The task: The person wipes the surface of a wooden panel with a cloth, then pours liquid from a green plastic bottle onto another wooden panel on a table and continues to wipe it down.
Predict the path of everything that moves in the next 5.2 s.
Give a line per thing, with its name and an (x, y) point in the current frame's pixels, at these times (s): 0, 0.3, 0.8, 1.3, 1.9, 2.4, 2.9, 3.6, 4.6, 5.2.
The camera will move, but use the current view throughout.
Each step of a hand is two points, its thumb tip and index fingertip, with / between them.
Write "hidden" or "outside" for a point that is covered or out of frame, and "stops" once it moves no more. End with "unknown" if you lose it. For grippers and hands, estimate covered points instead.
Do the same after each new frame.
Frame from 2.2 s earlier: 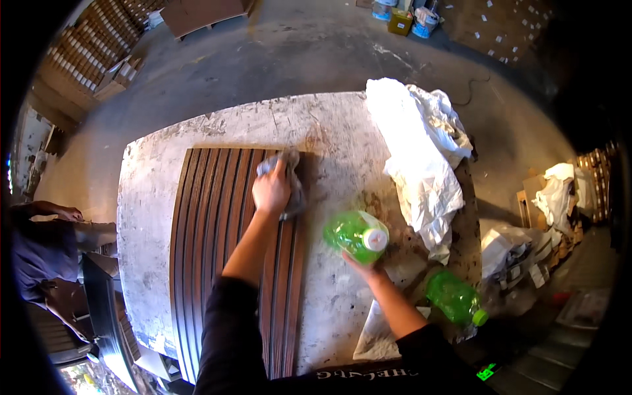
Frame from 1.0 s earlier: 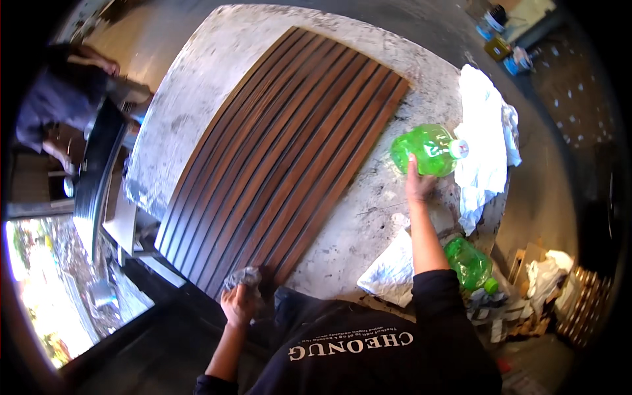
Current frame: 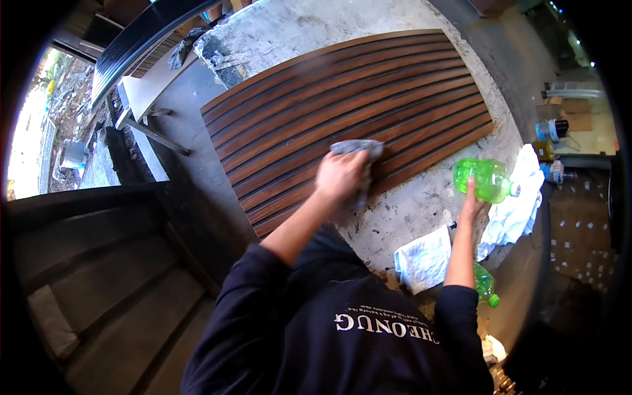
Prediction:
grey wiping cloth: (358, 160) (346, 167) (304, 156) (283, 139) (307, 169) (358, 133) (415, 109) (445, 88) (440, 88) (426, 102)
green plastic bottle with white cap: (484, 181) (474, 183) (431, 181) (420, 178) (476, 166) (471, 182) (467, 181) (450, 188) (466, 185) (463, 185)
left hand: (363, 167)/(360, 163) (349, 179)/(349, 171) (303, 153)/(298, 149) (277, 125)/(277, 122) (309, 176)/(315, 167) (354, 141)/(364, 129) (410, 111)/(416, 105) (444, 90)/(442, 84) (442, 88)/(439, 83) (425, 104)/(422, 102)
right hand: (472, 179)/(481, 176) (466, 183)/(487, 184) (425, 195)/(447, 170) (414, 187)/(409, 164) (460, 170)/(486, 168) (447, 181)/(463, 188) (436, 182)/(456, 186) (423, 190)/(432, 186) (448, 185)/(451, 180) (449, 189)/(451, 182)

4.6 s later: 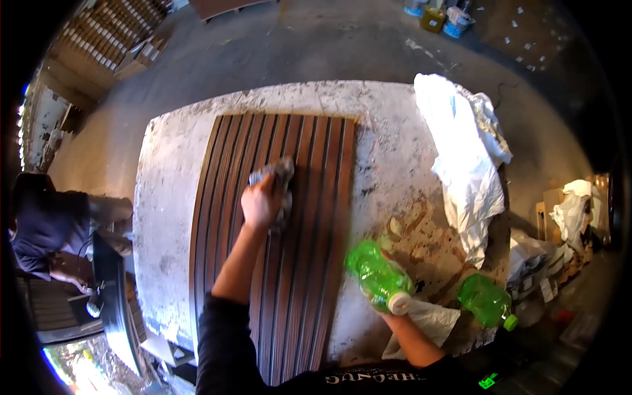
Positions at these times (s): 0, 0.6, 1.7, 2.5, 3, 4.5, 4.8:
grey wiping cloth: (278, 185) (281, 225) (296, 159) (278, 331) (272, 335) (262, 306) (254, 386)
green plastic bottle with white cap: (379, 276) (376, 277) (379, 263) stops
left hand: (279, 183)/(274, 181) (282, 229)/(278, 232) (295, 159)/(293, 154) (293, 336)/(286, 336) (279, 342)/(273, 339) (263, 311)/(259, 298) (262, 393)/(261, 388)
right hand: (374, 270)/(376, 250) (381, 265)/(378, 250) (364, 281)/(377, 260) (315, 305)/(332, 278) (310, 300)/(324, 278) (307, 306)/(320, 285) (313, 304)/(328, 284)

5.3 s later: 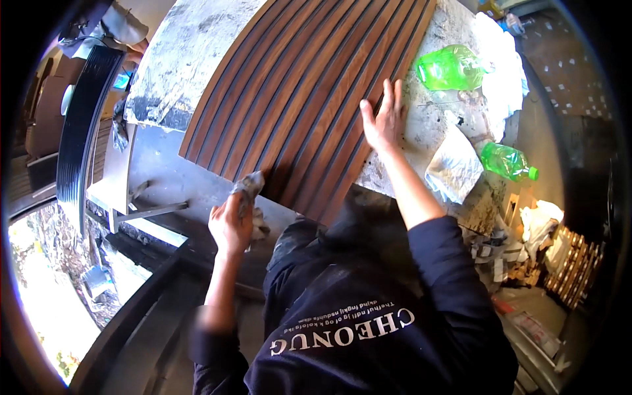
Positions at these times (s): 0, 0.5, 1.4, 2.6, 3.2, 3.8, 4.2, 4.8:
grey wiping cloth: (249, 196) (252, 231) (297, 176) (317, 169) (306, 179) (308, 190) (316, 181) (305, 186)
green plastic bottle with white cap: (451, 69) (451, 69) (391, 143) (430, 124) stops
left hand: (248, 204)/(243, 195) (254, 233)/(249, 233) (292, 171)/(287, 155) (310, 194)/(302, 186) (228, 210)/(234, 195) (281, 215)/(272, 181) (294, 207)/(311, 183) (273, 198)/(279, 178)
right hand: (363, 102)/(390, 81) (451, 85)/(491, 90) (393, 160)/(388, 114) (329, 175)/(335, 151) (384, 123)/(376, 127) (344, 157)/(308, 158) (347, 167)/(319, 150) (348, 207)/(346, 142)

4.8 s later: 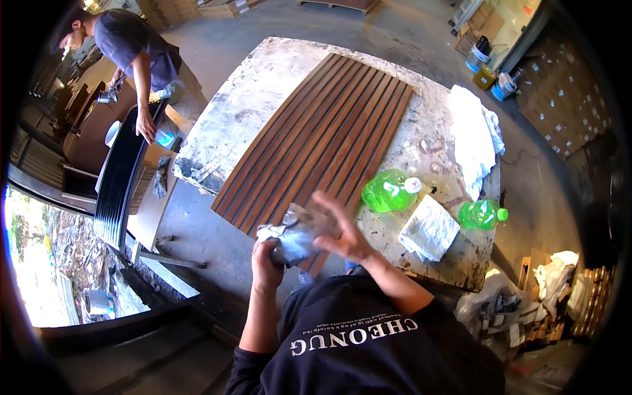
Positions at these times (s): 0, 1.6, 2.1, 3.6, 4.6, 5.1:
grey wiping cloth: (296, 235) (284, 239) (249, 206) (291, 205) (336, 147) (341, 135)
green plastic bottle with white cap: (390, 192) (390, 192) (390, 192) (375, 180) (419, 151) (418, 148)
left hand: (272, 239)/(279, 228) (283, 242)/(286, 231) (253, 229)/(244, 216) (294, 221)/(289, 221) (333, 168)/(329, 167) (341, 151)/(336, 147)
right hand: (317, 242)/(319, 201) (298, 246)/(295, 227) (371, 234)/(413, 224) (378, 191)/(371, 169) (403, 159)/(409, 156) (401, 156)/(413, 150)

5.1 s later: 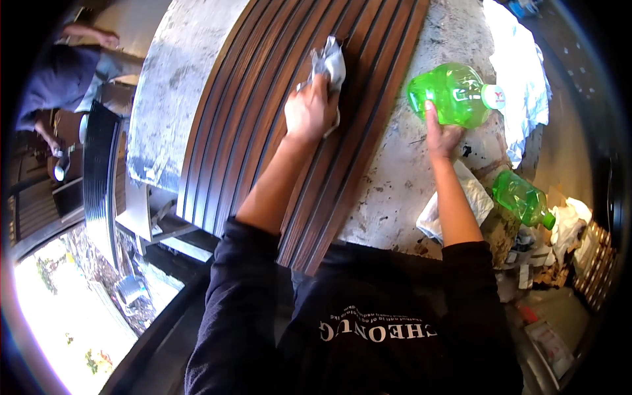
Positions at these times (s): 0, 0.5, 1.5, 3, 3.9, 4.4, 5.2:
grey wiping cloth: (329, 71) (255, 251) (270, 234) (247, 276) (285, 224) (301, 210) (331, 190)
green plastic bottle with white cap: (452, 96) (454, 98) (450, 97) (439, 105) (387, 183) (441, 113) (441, 112)
left hand: (331, 95)/(322, 90) (259, 261)/(252, 260) (281, 247)/(275, 245) (241, 280)/(243, 281) (294, 243)/(289, 238) (309, 238)/(305, 233) (335, 218)/(332, 213)
right hand: (426, 102)/(443, 94) (430, 103)/(442, 98) (423, 105)/(443, 96) (424, 113)/(451, 97) (398, 180)/(393, 166) (422, 121)/(441, 109) (421, 120)/(441, 112)

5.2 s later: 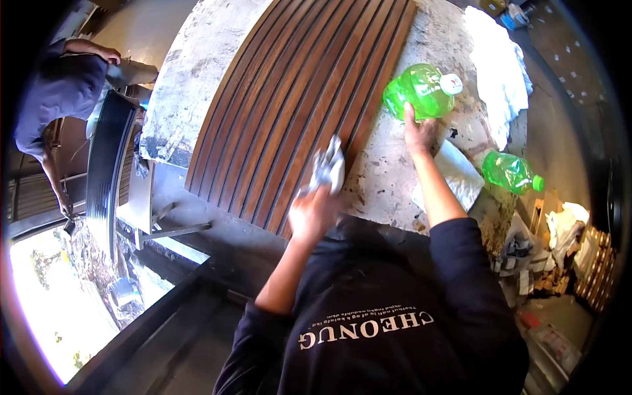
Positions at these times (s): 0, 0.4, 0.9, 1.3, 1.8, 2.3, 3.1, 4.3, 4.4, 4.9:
grey wiping cloth: (327, 170) (325, 185) (267, 215) (280, 200) (277, 194) (272, 209) (270, 199) (278, 178) (197, 183) (192, 161)
green plastic bottle with white cap: (421, 94) (421, 94) (423, 95) (427, 98) (420, 96) (412, 96) (411, 98) (426, 99) (422, 97) (363, 101)
left hand: (332, 197)/(328, 192) (319, 215)/(319, 217) (267, 242)/(264, 237) (280, 230)/(274, 225) (285, 213)/(278, 211) (278, 221)/(271, 221) (279, 215)/(272, 215) (276, 200)/(275, 198) (202, 196)/(202, 198) (204, 175)/(201, 175)
right hand: (404, 104)/(422, 97) (407, 105)/(417, 102) (409, 105)/(417, 100) (413, 107)/(419, 105) (402, 107)/(416, 101) (392, 111)/(419, 100) (392, 110)/(408, 100) (411, 108)/(417, 106) (408, 106)/(419, 104) (366, 117)/(376, 87)

